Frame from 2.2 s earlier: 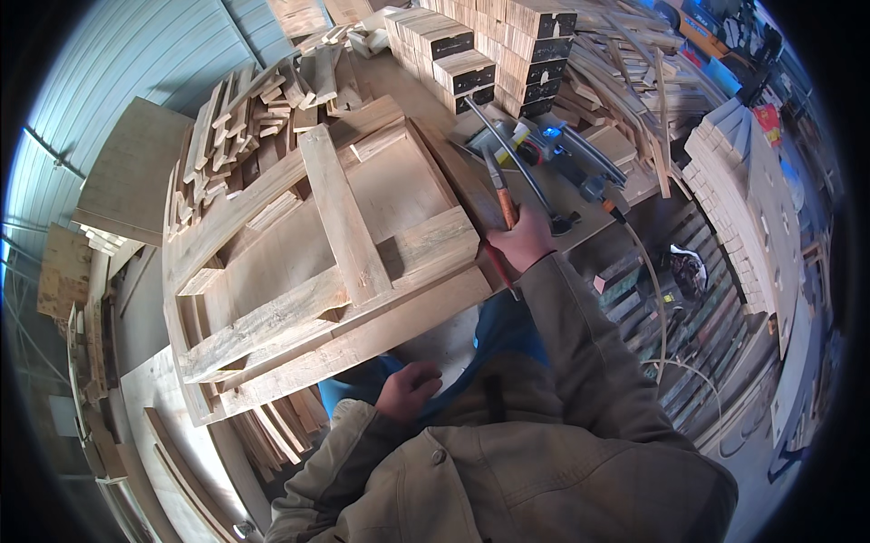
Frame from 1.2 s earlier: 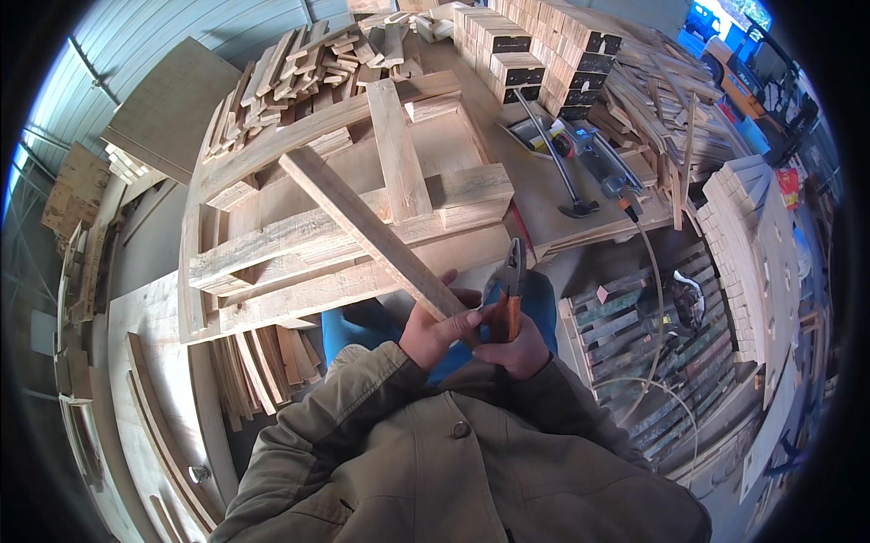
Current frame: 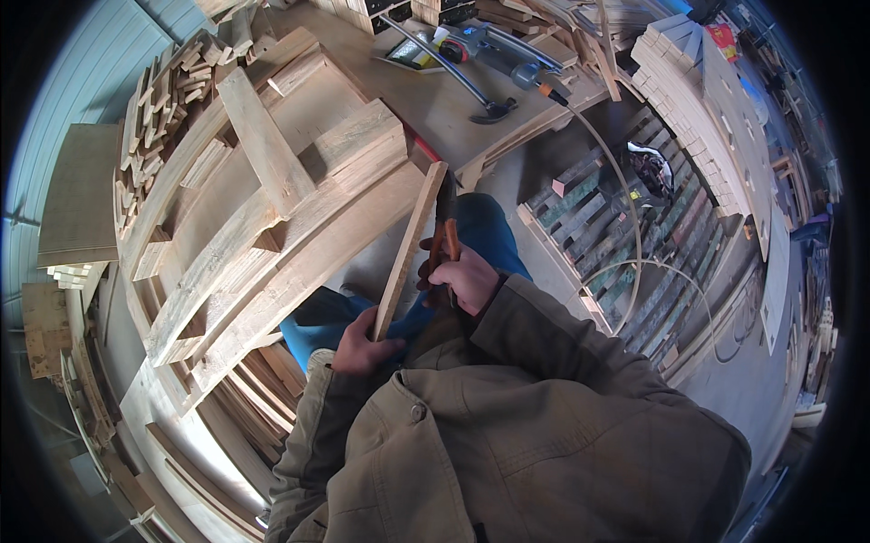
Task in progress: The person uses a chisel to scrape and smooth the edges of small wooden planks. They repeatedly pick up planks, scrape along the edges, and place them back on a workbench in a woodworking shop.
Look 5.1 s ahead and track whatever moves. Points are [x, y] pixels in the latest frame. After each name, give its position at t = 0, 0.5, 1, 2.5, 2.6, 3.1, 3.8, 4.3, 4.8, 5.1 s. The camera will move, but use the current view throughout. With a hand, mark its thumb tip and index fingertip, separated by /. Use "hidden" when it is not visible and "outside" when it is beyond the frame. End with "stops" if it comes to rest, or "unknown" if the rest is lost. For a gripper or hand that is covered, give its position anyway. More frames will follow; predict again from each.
orange-handled pliers: [447, 227] [445, 231] [418, 231] [438, 220] [438, 220] [428, 223] [425, 221] stops
short light wooden plank: [409, 248] [391, 241] [374, 236] [397, 241] [399, 241] [403, 243] stops
left hand: [402, 346]/[390, 309] [394, 345]/[386, 307] [379, 351]/[385, 305] [396, 346]/[392, 308] [398, 345]/[393, 308] [402, 346]/[394, 310] [402, 349]/[394, 312] [405, 360]/[394, 307] stops
right hand: [434, 274]/[423, 247] [433, 275]/[429, 258] [414, 271]/[410, 266] [434, 264]/[420, 245] [429, 263]/[418, 244] [405, 259]/[402, 246] [403, 259]/[406, 247] [403, 263]/[407, 248] [408, 263]/[413, 250] [411, 262]/[414, 248]

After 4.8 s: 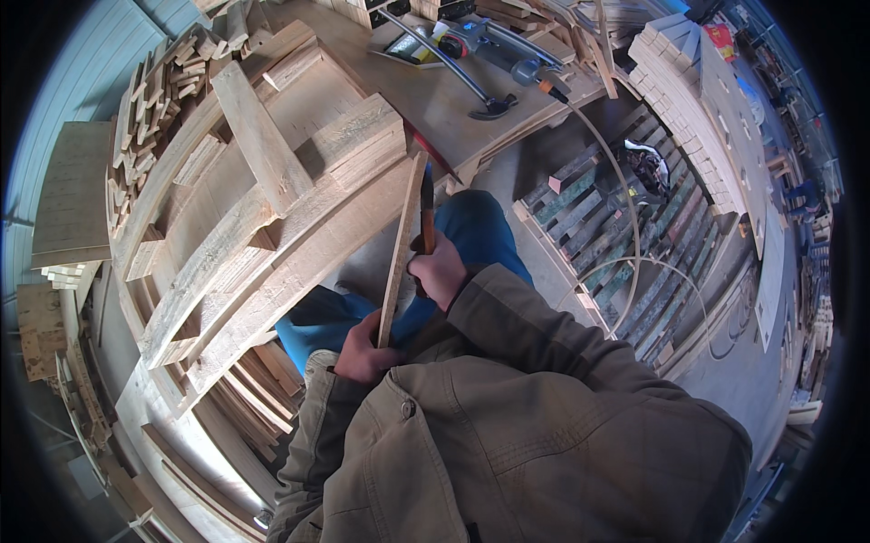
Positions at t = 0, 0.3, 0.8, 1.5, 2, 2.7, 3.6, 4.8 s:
orange-handled pliers: [428, 214] [427, 213] [435, 211] [493, 211] [454, 229] [432, 242] [441, 248] [445, 241]
short light wooden plank: [401, 244] [400, 245] [404, 243] [340, 259] [334, 269] [337, 274] [116, 191] [120, 113]
left hand: [402, 358]/[395, 309] [400, 358]/[395, 313] [396, 360]/[396, 313] [321, 385]/[328, 325] [328, 390]/[328, 330] [337, 388]/[333, 332] [156, 280]/[135, 248] [115, 186]/[119, 181]
right hand: [406, 261]/[411, 247] [409, 260]/[412, 246] [415, 261]/[418, 247] [484, 268]/[486, 250] [461, 272]/[460, 254] [460, 272]/[449, 246] [464, 288]/[439, 269] [466, 280]/[439, 268]

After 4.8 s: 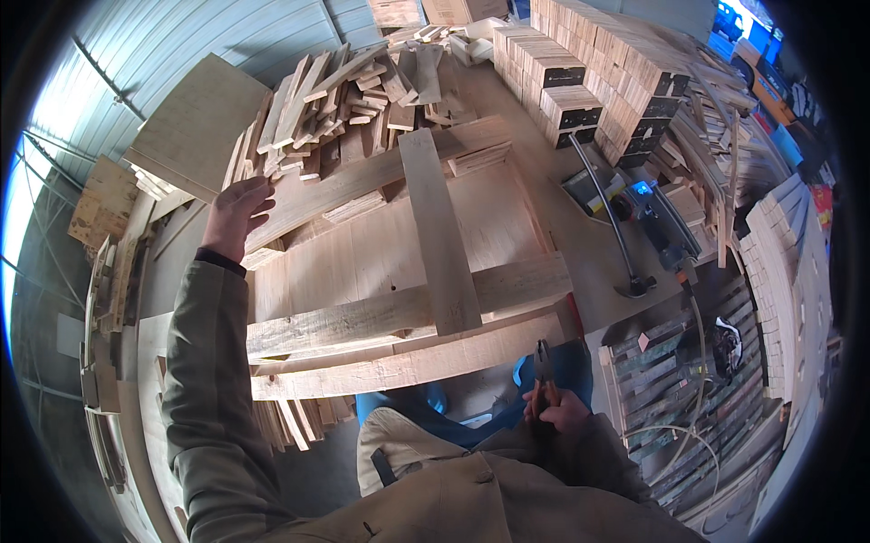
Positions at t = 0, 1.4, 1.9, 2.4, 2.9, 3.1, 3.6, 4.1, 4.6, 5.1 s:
short light wooden plank: [439, 228] [430, 222] [458, 289] [491, 375] [495, 379] stops
left hand: [261, 187]/[264, 180] [428, 259]/[414, 255] [410, 369]/[399, 354] [428, 441]/[425, 432] [440, 437]/[440, 422] [446, 444]/[444, 418] [455, 445]/[460, 406] [449, 452]/[462, 407] stops
right hand: [546, 420]/[528, 400] [547, 418]/[533, 396] [550, 419]/[536, 395] [547, 422]/[536, 392] [522, 409]/[520, 384] [516, 408]/[517, 382] [505, 403]/[507, 384] [499, 398]/[502, 378] [500, 403]/[507, 387] [504, 404]/[512, 390]

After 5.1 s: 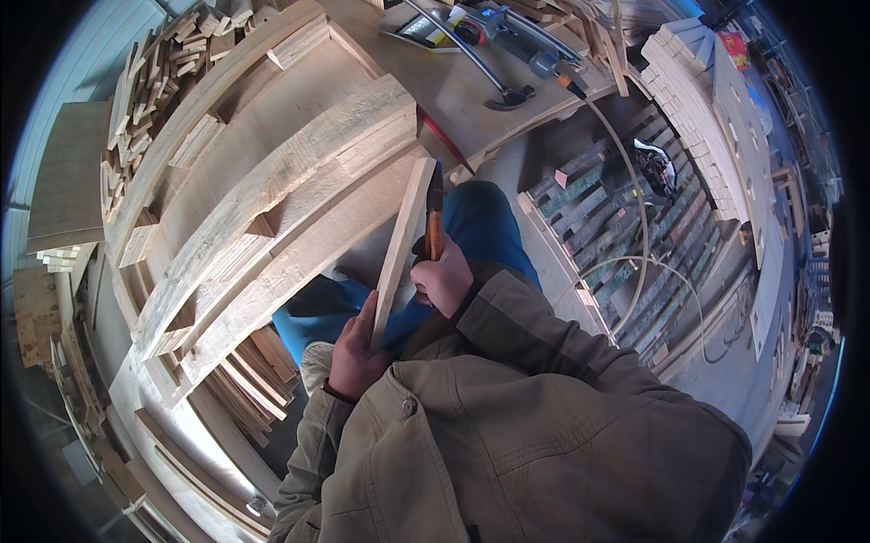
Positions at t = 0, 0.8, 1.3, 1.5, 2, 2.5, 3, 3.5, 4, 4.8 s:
orange-handled pliers: [435, 213] [471, 220] [431, 221] [427, 218] [450, 209] [465, 191] [452, 199] [449, 209] stops
short light wooden plank: [401, 246] [323, 256] [374, 251] [381, 247] [365, 249] stops
left hand: [380, 351]/[371, 291] [311, 362]/[307, 310] [349, 350]/[345, 298] [356, 351]/[352, 295] [352, 355]/[344, 298] [350, 357]/[342, 300] stops
right hand: [410, 269]/[415, 252] [465, 276]/[463, 255] [429, 278]/[417, 250] [420, 276]/[410, 244] [477, 244]/[477, 205] [463, 243]/[455, 216] [465, 244]/[454, 206] [480, 239]/[473, 207] [482, 233]/[475, 208] [479, 230]/[481, 215]

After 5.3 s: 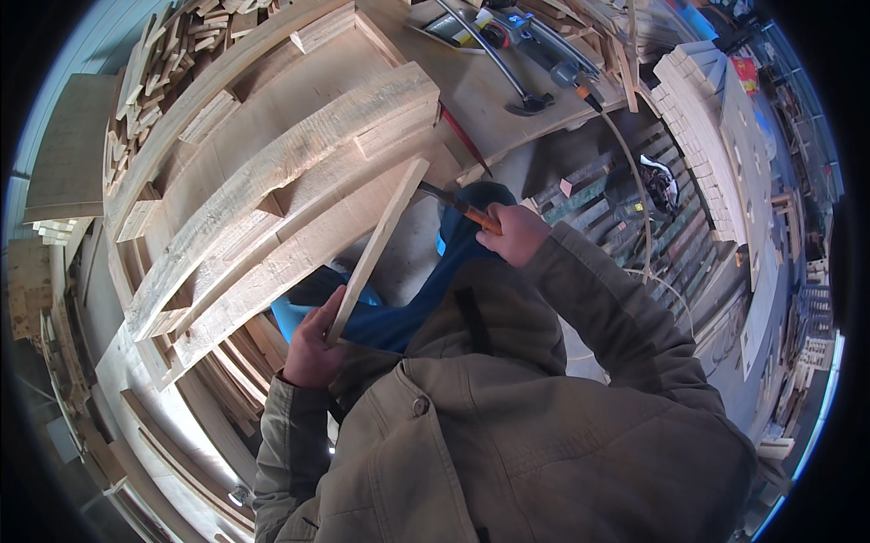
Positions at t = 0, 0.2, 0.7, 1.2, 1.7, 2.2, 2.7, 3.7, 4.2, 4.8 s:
orange-handled pliers: [462, 206] [466, 213] [468, 227] [443, 246] [449, 239] [463, 230] [461, 229] [466, 234] [456, 238] [438, 209]
short light wooden plank: [377, 247] [378, 248] [387, 252] [395, 250] [382, 257] [380, 256] [379, 257] [390, 261] [395, 251] [387, 228]
left hand: [339, 345]/[344, 289] [333, 347]/[345, 290] [341, 344]/[349, 290] [366, 343]/[357, 291] [356, 353]/[355, 301] [348, 354]/[349, 302] [346, 357]/[351, 304] [352, 357]/[358, 302] [362, 354]/[363, 296] [387, 342]/[368, 284]
right hand: [477, 237]/[494, 229] [476, 242]/[490, 234] [472, 253]/[482, 249] [425, 284]/[431, 283] [446, 277]/[452, 273] [476, 261]/[486, 249] [475, 260]/[476, 241] [470, 264]/[483, 259] [447, 270]/[453, 270] [425, 248]/[429, 246]

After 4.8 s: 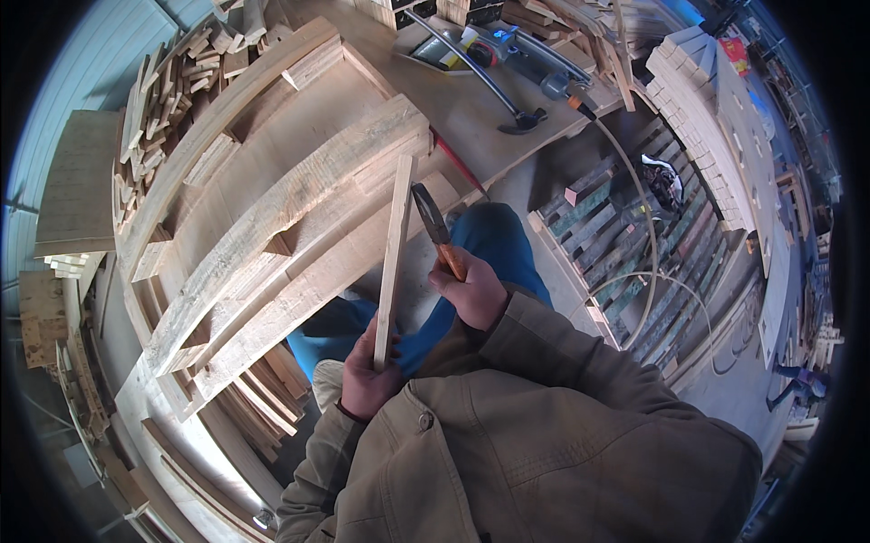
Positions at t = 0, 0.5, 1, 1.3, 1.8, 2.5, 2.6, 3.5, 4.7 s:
orange-handled pliers: [440, 238] [467, 238] [469, 237] [471, 240] [463, 250] [461, 262] [463, 262] [456, 259] [480, 244]
short light wooden plank: [393, 258] [393, 271] [393, 273] [395, 277] [398, 276] [372, 267] [369, 268] [378, 277] [358, 297]
left hand: [401, 368]/[379, 313] [372, 375]/[370, 319] [369, 378]/[369, 323] [369, 376]/[371, 323] [376, 382]/[381, 332] [374, 379]/[368, 327] [365, 374]/[357, 321] [359, 382]/[356, 326] [335, 405]/[340, 341]
right hand: [430, 277]/[435, 274] [477, 267]/[487, 258] [482, 262]/[487, 244] [482, 266]/[491, 256] [461, 277]/[468, 275] [466, 288]/[470, 281] [471, 289]/[475, 279] [467, 285]/[474, 274] [484, 276]/[482, 268]

